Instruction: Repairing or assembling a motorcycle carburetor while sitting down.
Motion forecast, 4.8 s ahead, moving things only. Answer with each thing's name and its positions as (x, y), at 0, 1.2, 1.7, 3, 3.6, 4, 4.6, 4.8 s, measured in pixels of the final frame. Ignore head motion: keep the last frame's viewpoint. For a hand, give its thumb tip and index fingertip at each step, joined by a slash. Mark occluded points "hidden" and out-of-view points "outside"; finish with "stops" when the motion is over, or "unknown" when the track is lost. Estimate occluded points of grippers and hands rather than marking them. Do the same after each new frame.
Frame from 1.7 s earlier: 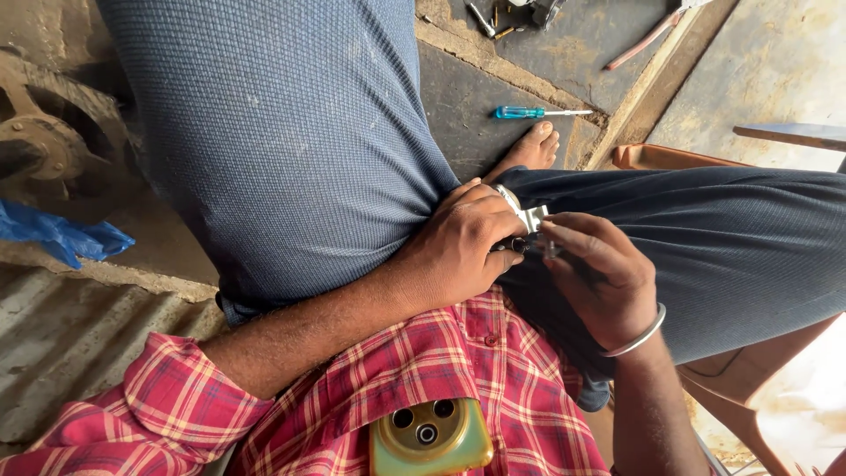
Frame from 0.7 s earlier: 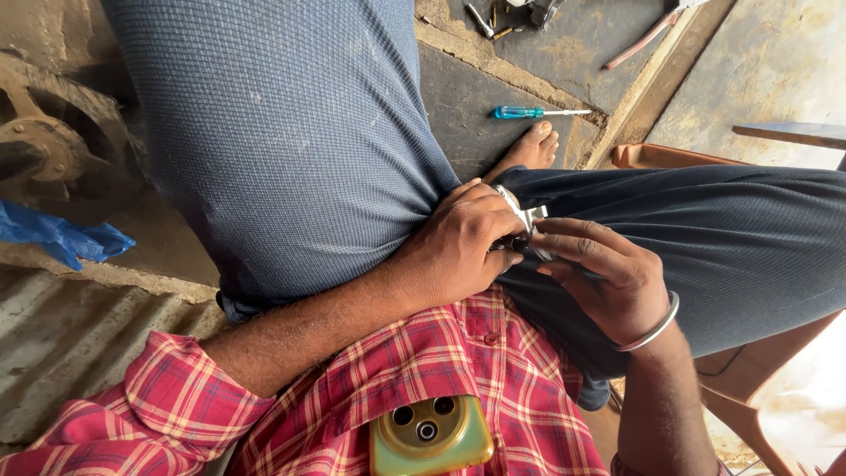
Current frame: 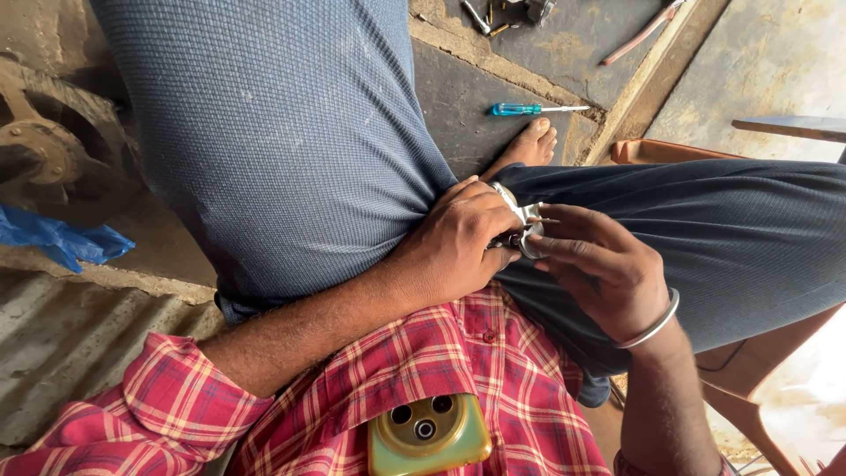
left hand: (516, 258)/(520, 228) (511, 260)/(513, 234) (509, 262)/(513, 231) (510, 263)/(517, 238) (503, 272)/(514, 237) (510, 279)/(511, 240) (498, 273)/(504, 237) (495, 273)/(501, 236)
right hand: (539, 271)/(534, 239) (534, 267)/(545, 226) (526, 278)/(541, 226) (554, 257)/(564, 236) (528, 269)/(545, 242) (525, 281)/(545, 241) (528, 275)/(531, 237) (527, 270)/(526, 234)

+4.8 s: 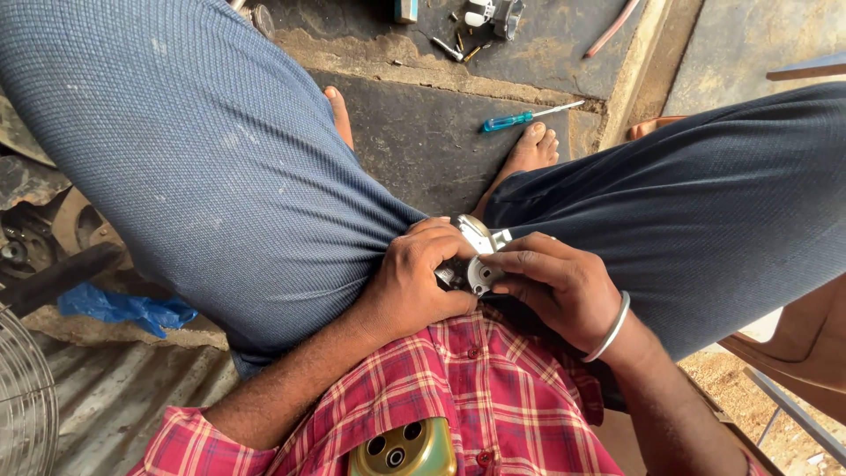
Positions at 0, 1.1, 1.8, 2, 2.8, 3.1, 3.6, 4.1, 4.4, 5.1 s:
metal carburetor body: (476, 247) (474, 247) (476, 247) (472, 245) (470, 248) (473, 247) (473, 246) (471, 251) (477, 253) (463, 263)
round metal throttle pulley: (482, 275) (483, 276) (483, 277) (480, 274) (478, 280) (480, 281) (481, 279) (479, 291) (479, 295) (475, 305)
left hand: (475, 298)/(471, 260) (475, 300)/(469, 259) (476, 299)/(469, 262) (476, 298)/(466, 261) (485, 302)/(467, 263) (482, 305)/(471, 262) (479, 302)/(468, 265) (478, 311)/(470, 275) (480, 312)/(472, 276) (481, 324)/(472, 291)
right hand: (498, 292)/(486, 257) (502, 289)/(488, 262) (503, 289)/(486, 264) (499, 286)/(485, 262) (494, 293)/(479, 263) (502, 291)/(485, 262) (496, 292)/(486, 266) (499, 306)/(480, 278) (496, 315)/(484, 280) (495, 308)/(493, 289)

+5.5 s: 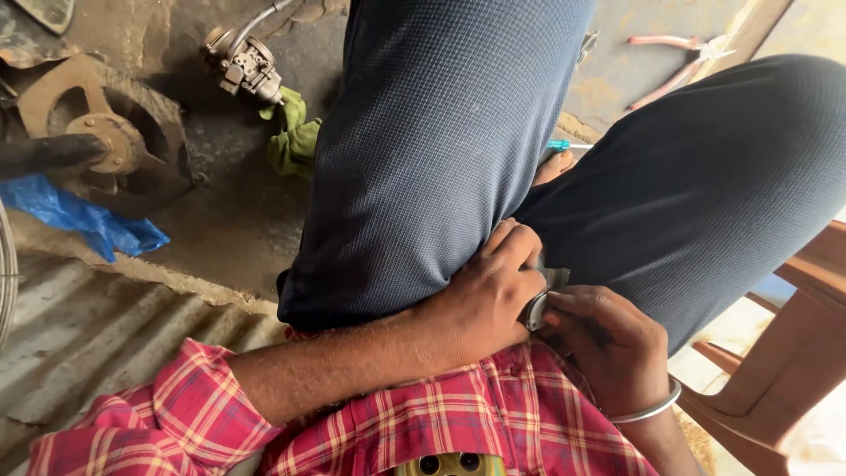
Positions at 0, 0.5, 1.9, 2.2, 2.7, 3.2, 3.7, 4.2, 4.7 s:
metal carburetor body: (542, 276) (539, 272) (543, 265) (546, 264) (547, 271) (538, 259) (545, 258) (541, 255) (541, 253)
round metal throttle pulley: (535, 311) (527, 307) (529, 296) (534, 294) (525, 306) (523, 293) stops
left hand: (533, 321)/(531, 297) (525, 322)/(531, 292) (535, 314)/(538, 282) (532, 306)/(536, 280) (519, 331)/(542, 292) (528, 314)/(540, 277) (533, 308)/(541, 278) (529, 308)/(538, 277) (524, 305)/(536, 274)
right hand: (554, 317)/(554, 301) (545, 321)/(546, 295) (539, 315)/(547, 297) (547, 328)/(550, 290) (582, 324)/(606, 285) (539, 319)/(542, 229) (532, 310)/(546, 224) (532, 310)/(544, 219) (535, 301)/(541, 222)

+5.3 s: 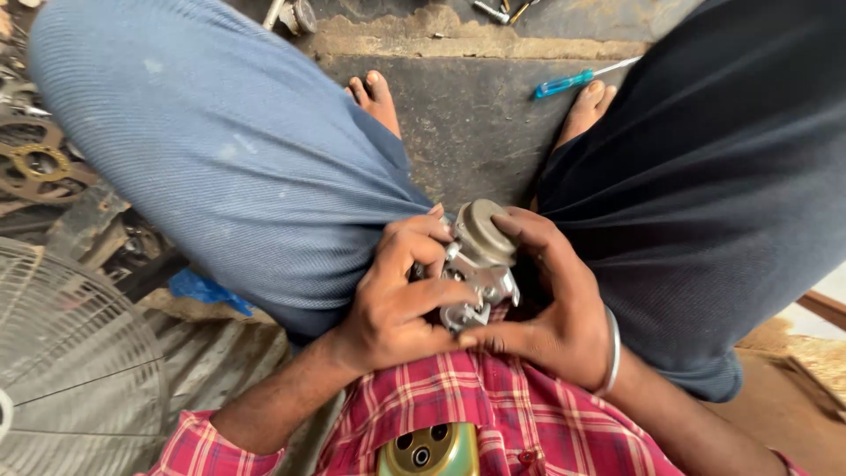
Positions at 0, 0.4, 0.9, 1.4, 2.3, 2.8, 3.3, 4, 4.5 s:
metal carburetor body: (476, 262) (430, 318) (435, 308) (442, 303) (453, 301) (454, 299) (459, 294) (443, 316) (441, 316)
round metal throttle pulley: (461, 315) (411, 382) (415, 369) (424, 364) (443, 358) (439, 360) (449, 349) (436, 371) (440, 370)
left hand: (481, 336)/(467, 294) (422, 419)/(415, 354) (434, 400)/(423, 348) (441, 391)/(428, 341) (452, 380)/(433, 333) (434, 384)/(425, 335) (430, 356)/(441, 327) (411, 383)/(419, 365) (403, 379)/(413, 355)
right hand: (467, 345)/(498, 218) (446, 373)/(478, 308) (446, 401)/(464, 244) (418, 387)/(454, 245) (452, 377)/(461, 241) (451, 378)/(459, 244) (454, 372)/(460, 242) (446, 385)/(451, 252) (452, 383)/(447, 249)

